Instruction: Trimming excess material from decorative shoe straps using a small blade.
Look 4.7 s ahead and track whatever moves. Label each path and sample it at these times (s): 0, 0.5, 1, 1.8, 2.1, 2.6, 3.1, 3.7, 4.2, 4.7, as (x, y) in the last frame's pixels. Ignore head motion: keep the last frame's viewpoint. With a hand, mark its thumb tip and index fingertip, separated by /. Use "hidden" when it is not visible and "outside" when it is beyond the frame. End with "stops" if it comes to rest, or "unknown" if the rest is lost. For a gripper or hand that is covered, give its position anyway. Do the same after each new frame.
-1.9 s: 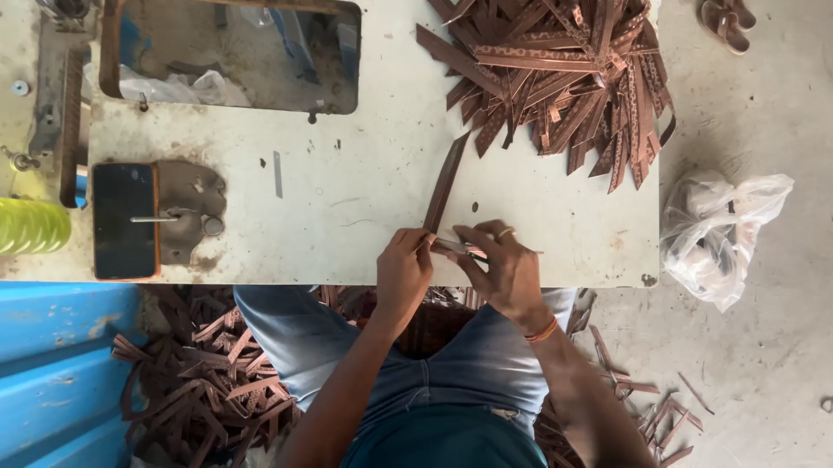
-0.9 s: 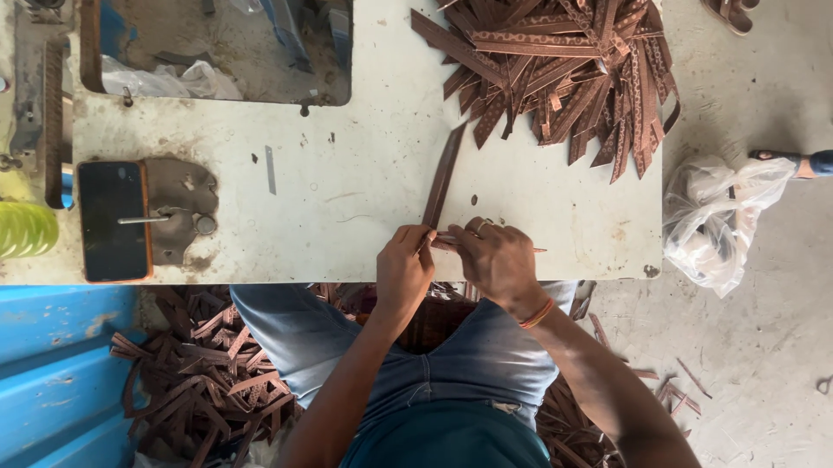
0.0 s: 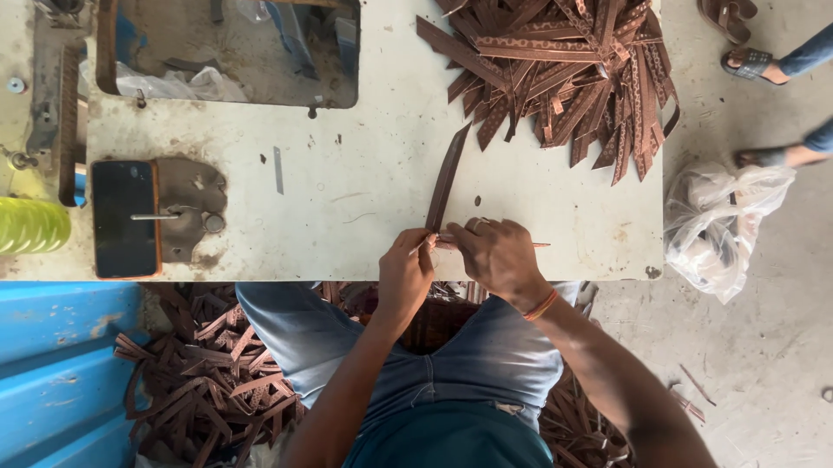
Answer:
small metal thread snips: (450, 237) (457, 239) (453, 240) (447, 239) (466, 243) (457, 239) (449, 239) (450, 237) (509, 244) (483, 169)
brown V-shaped shoe strap: (440, 204) (438, 206) (438, 204) (436, 205) (434, 204) (439, 203) (437, 206) (447, 208) (495, 209) (155, 420)
left hand: (430, 237)/(430, 238) (421, 234)/(425, 234) (420, 233)/(424, 236) (417, 232)/(423, 237) (418, 233)/(423, 235) (411, 234)/(413, 235) (409, 233)/(412, 238) (409, 234)/(413, 238) (342, 262)/(362, 272) (417, 290)/(418, 289)
right hand: (452, 237)/(453, 230) (459, 242)/(457, 231) (456, 244)/(451, 236) (445, 243)/(448, 234) (453, 242)/(465, 223) (453, 247)/(460, 223) (444, 249)/(449, 230) (453, 243)/(459, 242) (488, 256)/(502, 243) (472, 159)/(476, 150)

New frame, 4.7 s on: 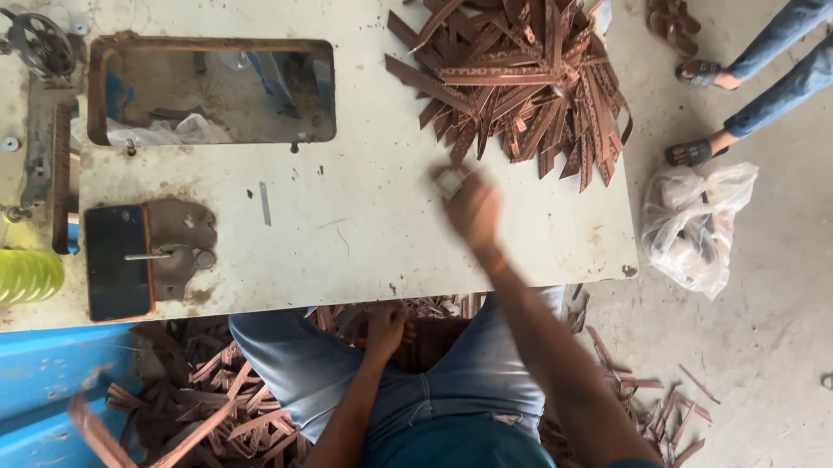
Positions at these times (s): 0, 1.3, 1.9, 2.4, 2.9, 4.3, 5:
small metal thread snips: (450, 182) (446, 255) (438, 253) (445, 256) (425, 250) (430, 248) (424, 247)
brown V-shaped shoe strap: (433, 88) (403, 222) (418, 214) (421, 218) (421, 216) (421, 235) (422, 233)
left hand: (406, 307)/(408, 306) (391, 267)/(395, 244) (429, 253)/(407, 242) (406, 247)/(403, 247) (405, 248)/(407, 246) (404, 249)/(401, 251) (402, 250)/(402, 251)
right hand: (439, 173)/(442, 165) (445, 256)/(447, 244) (428, 260)/(431, 250) (434, 260)/(437, 241) (424, 254)/(423, 244) (431, 254)/(431, 243) (427, 252)/(425, 244)

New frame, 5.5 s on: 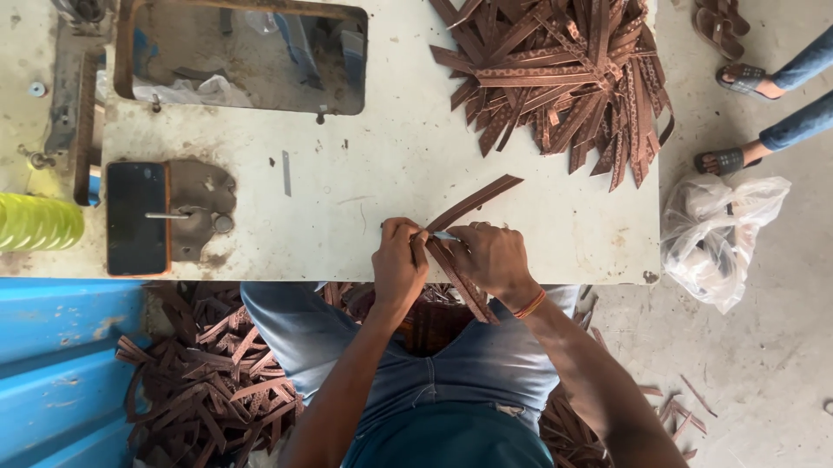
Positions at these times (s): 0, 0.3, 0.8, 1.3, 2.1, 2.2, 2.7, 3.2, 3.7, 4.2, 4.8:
small metal thread snips: (446, 235) (446, 237) (449, 240) (449, 239) (446, 251) (449, 253) (434, 245) (428, 243) (429, 243) (427, 247) (435, 271)
brown V-shaped shoe strap: (445, 221) (443, 216) (445, 218) (441, 217) (442, 219) (432, 221) (432, 215) (428, 214) (429, 213) (428, 215) (422, 237)
left hand: (422, 234)/(418, 236) (425, 236)/(419, 239) (420, 234)/(417, 237) (413, 231)/(413, 236) (400, 227)/(404, 231) (393, 227)/(394, 228) (395, 229)/(397, 230) (394, 229)/(397, 235) (395, 233)/(397, 235) (396, 238)/(398, 234) (368, 243)/(370, 236)
right hand: (451, 241)/(452, 237) (437, 246)/(451, 245) (450, 245)/(452, 237) (451, 245)/(452, 235) (433, 255)/(448, 235) (439, 260)/(448, 247) (431, 257)/(436, 238) (427, 248)/(430, 239) (424, 248)/(430, 238) (424, 249)/(430, 239) (425, 284)/(434, 258)

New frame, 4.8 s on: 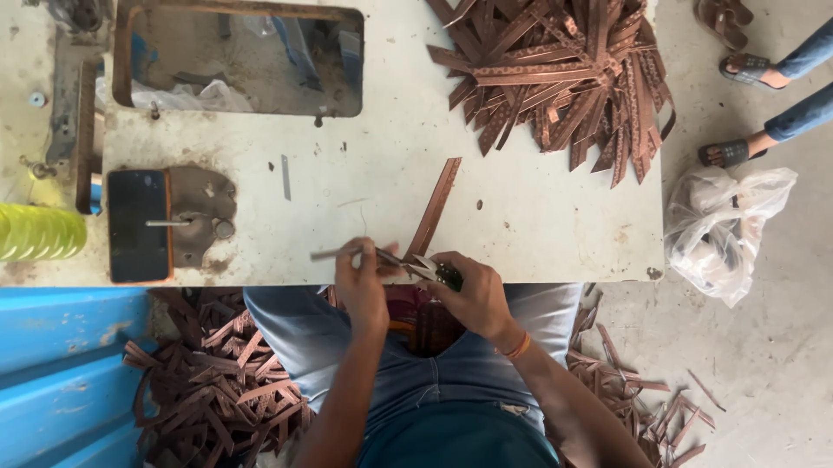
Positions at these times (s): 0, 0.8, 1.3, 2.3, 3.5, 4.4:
small metal thread snips: (436, 272) (457, 253) (444, 248) (447, 260) hidden (510, 196)
brown V-shaped shoe strap: (423, 238) (445, 220) (447, 222) (444, 231) (269, 377) hidden
left hand: (369, 244)/(371, 237) (417, 242)/(418, 241) (418, 244)/(420, 239) (422, 260)/(420, 250) (409, 304)/(409, 299) (422, 312)/(421, 309)
right hand: (426, 284)/(435, 259) (444, 259)/(458, 229) (440, 255)/(443, 238) (436, 261)/(439, 246) (374, 325)/(357, 296) (494, 186)/(503, 189)

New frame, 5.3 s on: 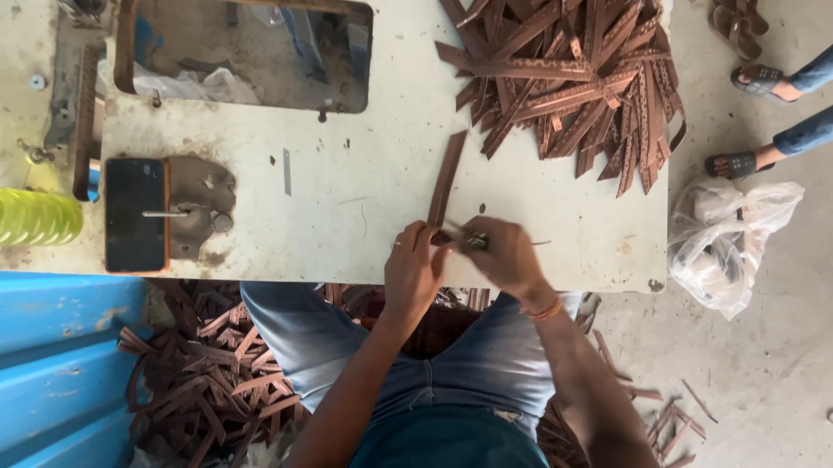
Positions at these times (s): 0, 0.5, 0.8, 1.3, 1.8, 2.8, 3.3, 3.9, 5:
small metal thread snips: (469, 238) (473, 259) (459, 246) (458, 245) (454, 242) (463, 251) (454, 244) stops
brown V-shaped shoe strap: (439, 208) (447, 216) (446, 221) stops
left hand: (445, 244)/(433, 230) (435, 238)/(435, 234) (431, 245)/(434, 239) (436, 242)/(437, 239) (438, 243)/(437, 238) (427, 244)/(425, 240) (425, 243)/(425, 239) stops

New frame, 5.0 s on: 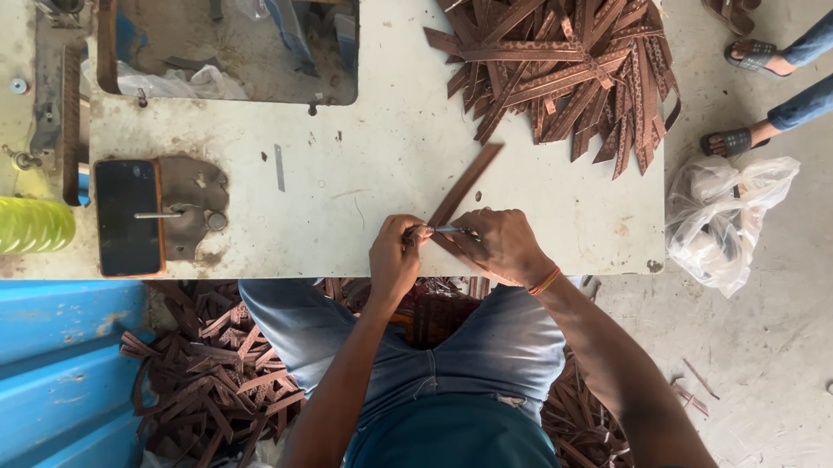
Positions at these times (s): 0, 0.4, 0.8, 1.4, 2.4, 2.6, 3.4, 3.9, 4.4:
small metal thread snips: (453, 231) (457, 232) (454, 232) (459, 245) (442, 243) (441, 245) (512, 254) (516, 121) (465, 220)
brown V-shaped shoe strap: (445, 212) (448, 214) (447, 215) (462, 217) (442, 217) (441, 220) (502, 233) (150, 357) hidden
left hand: (420, 227)/(422, 227) (419, 228)/(422, 226) (418, 228)/(422, 227) (421, 231)/(423, 229) (408, 236)/(412, 232) (409, 236)/(412, 233) (339, 245)/(351, 243) (398, 283)/(391, 280) (439, 298)/(439, 307)
right hand: (447, 238)/(448, 230) (456, 237)/(458, 228) (455, 235)/(459, 229) (444, 250)/(453, 240) (439, 251)/(445, 239) (442, 249)/(442, 241) (491, 259)/(498, 249) (513, 116)/(520, 100) (460, 224)/(458, 215)

